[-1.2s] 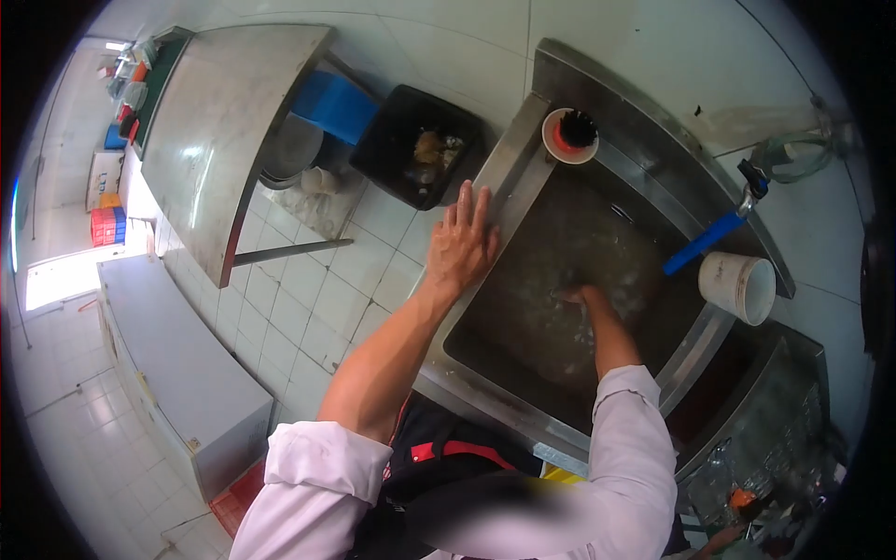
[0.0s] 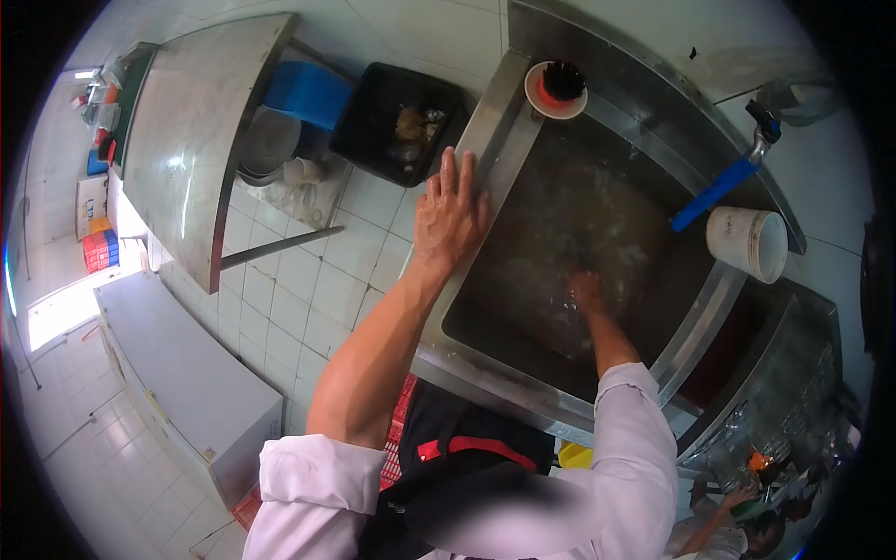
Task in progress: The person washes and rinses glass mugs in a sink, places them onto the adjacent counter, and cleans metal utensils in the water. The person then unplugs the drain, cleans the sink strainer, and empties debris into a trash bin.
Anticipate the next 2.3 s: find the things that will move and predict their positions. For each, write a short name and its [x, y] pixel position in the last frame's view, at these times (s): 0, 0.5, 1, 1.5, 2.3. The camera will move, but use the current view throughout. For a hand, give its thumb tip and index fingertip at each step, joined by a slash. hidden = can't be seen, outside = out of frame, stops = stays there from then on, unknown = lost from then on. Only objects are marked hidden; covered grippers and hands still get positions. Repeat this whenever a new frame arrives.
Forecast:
round metal sink strainer: hidden [573, 256] [530, 222] [356, 98] [388, 138]
left hand: [483, 198]/[466, 155] [482, 198]/[465, 154] [508, 263]/[507, 186] [367, 115]/[346, 87] [403, 150]/[400, 133]
right hand: [573, 285]/[572, 277] [572, 277]/[572, 268] [529, 262]/[532, 252] [417, 191]/[450, 148] [421, 192]/[456, 158]

